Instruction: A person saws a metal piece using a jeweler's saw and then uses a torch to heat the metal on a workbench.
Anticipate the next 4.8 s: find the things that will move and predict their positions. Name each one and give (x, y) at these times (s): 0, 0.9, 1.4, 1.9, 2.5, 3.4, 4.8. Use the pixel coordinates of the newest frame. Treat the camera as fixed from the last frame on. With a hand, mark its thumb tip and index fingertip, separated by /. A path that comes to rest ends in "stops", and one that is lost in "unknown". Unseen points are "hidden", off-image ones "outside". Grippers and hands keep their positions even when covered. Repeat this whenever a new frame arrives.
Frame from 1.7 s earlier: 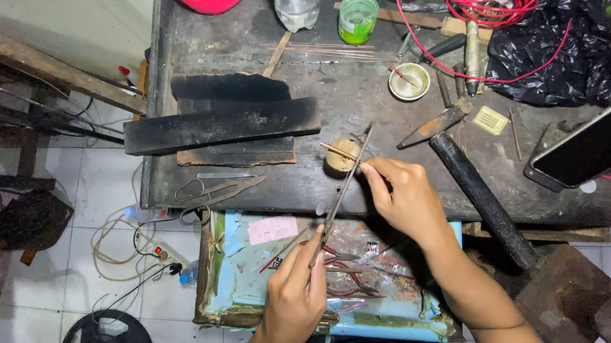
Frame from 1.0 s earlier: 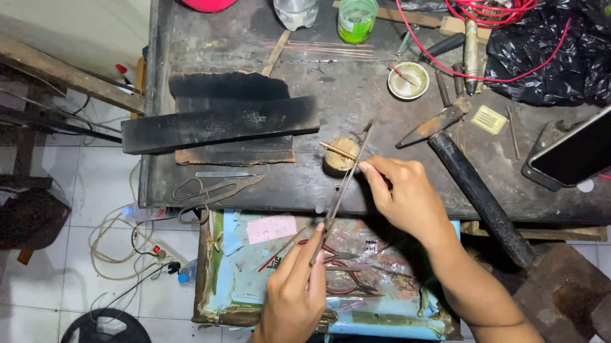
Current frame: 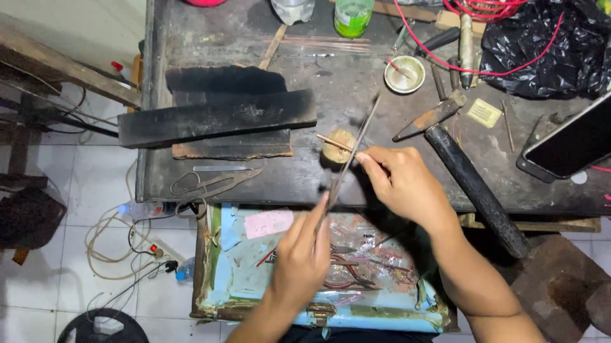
jeweler's saw: (346, 167) (349, 166) (351, 161) (339, 188) (346, 174) (352, 165) (335, 178)
left hand: (328, 225)/(327, 195) (330, 229)/(329, 196) (333, 218)/(334, 188) (323, 250)/(322, 218) (330, 232)/(331, 201) (335, 222)/(335, 191) (320, 251)/(319, 226)

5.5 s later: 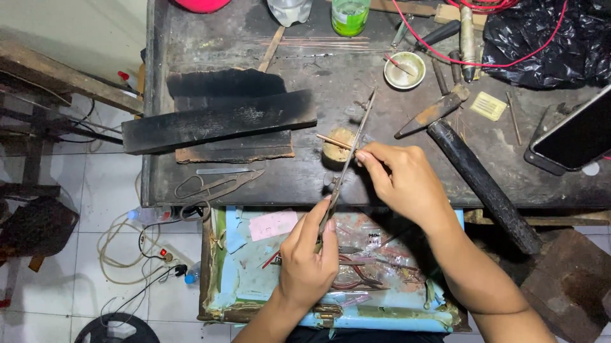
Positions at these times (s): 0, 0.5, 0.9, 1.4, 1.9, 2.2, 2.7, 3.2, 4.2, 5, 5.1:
jeweler's saw: (346, 168) (342, 165) (351, 147) (338, 179) (342, 168) (335, 184) (351, 146) (341, 176) (347, 152) (340, 176) (335, 181)
left hand: (329, 226)/(329, 199) (331, 222)/(332, 195) (337, 205)/(338, 176) (328, 244)/(331, 217) (330, 228)/(330, 197) (324, 245)/(326, 216) (336, 206)/(334, 178) (330, 242)/(328, 208) (329, 211)/(330, 184) (325, 237)/(325, 207) (324, 244)/(323, 218)

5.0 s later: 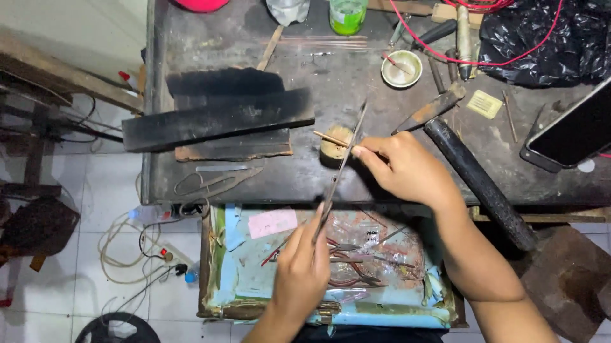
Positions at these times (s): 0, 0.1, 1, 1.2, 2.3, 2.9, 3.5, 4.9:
jeweler's saw: (339, 175) (334, 180) (333, 176) (335, 176) (346, 148) (351, 140) (335, 186) (336, 182)
left hand: (324, 235)/(324, 206) (323, 242)/(322, 216) (319, 243)/(313, 218) (322, 237)/(319, 211) (331, 211)/(335, 184) (331, 212)/(331, 184) (319, 253)/(318, 220) (325, 240)/(324, 210)

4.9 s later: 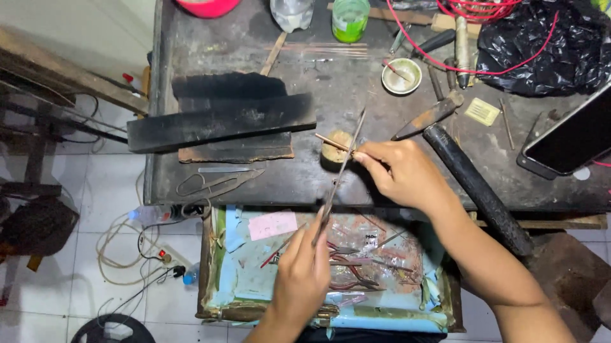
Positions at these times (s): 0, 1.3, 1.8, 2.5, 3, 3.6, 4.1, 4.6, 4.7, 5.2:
jeweler's saw: (337, 183) (333, 189) (345, 161) (339, 168) (350, 149) (353, 146) (341, 174) (345, 159) (346, 159) (336, 184)
left hand: (325, 240)/(325, 210) (320, 252)/(316, 224) (328, 217)/(326, 189) (324, 222)/(323, 193) (330, 210)/(330, 178) (331, 208)/(332, 176) (326, 234)/(324, 204) (329, 216)/(327, 188) (329, 219)/(328, 189) (318, 246)/(316, 214)

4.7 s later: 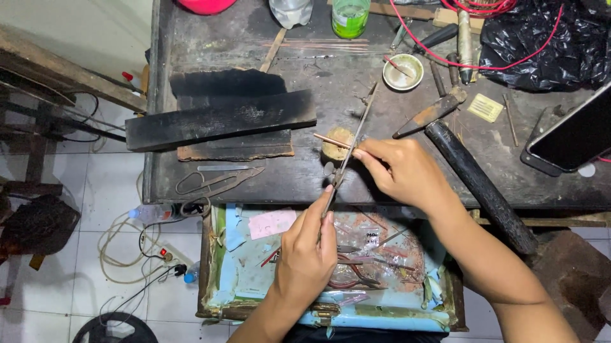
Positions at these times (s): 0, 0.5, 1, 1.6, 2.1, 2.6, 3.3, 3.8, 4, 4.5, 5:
jeweler's saw: (347, 159) (336, 184) (347, 160) (331, 191) (353, 149) (338, 185) (338, 182) (339, 175) (339, 171) (334, 183) (344, 162)
left hand: (330, 220)/(328, 190) (318, 248)/(316, 215) (331, 215)/(331, 185) (318, 252)/(315, 223) (329, 229)/(326, 198) (324, 245)/(322, 213) (322, 243)/(320, 210) (327, 237)/(324, 203) (326, 229)/(323, 198) (322, 240)/(319, 210) (326, 217)/(327, 189)

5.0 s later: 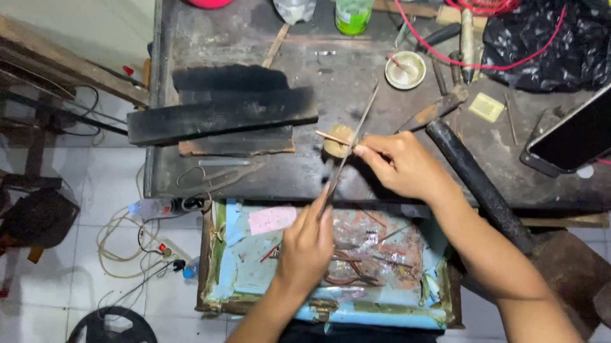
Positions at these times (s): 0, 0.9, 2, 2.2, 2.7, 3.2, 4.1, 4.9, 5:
jeweler's saw: (345, 160) (332, 186) (335, 178) (344, 157) (333, 180) (337, 182) (272, 240) hidden hidden
thin copper rod: (333, 138) (334, 140) (334, 139) (335, 138) (331, 138) (299, 163) (299, 163) (295, 162) (294, 164)
left hand: (327, 214)/(328, 186) (320, 244)/(318, 215) (321, 239)/(319, 209) (330, 211)/(329, 185) (320, 239)/(317, 210) (323, 238)/(319, 206) (250, 276)/(262, 269) (287, 176)/(304, 167) (288, 175)/(300, 171)
right hand: (362, 149)/(366, 160) (363, 153)/(366, 160) (362, 154)/(364, 160) (364, 152)/(367, 160) (362, 152)/(365, 158) (361, 153)/(365, 161) (365, 223)/(350, 221) (355, 231)/(337, 235) (357, 223)/(338, 227)

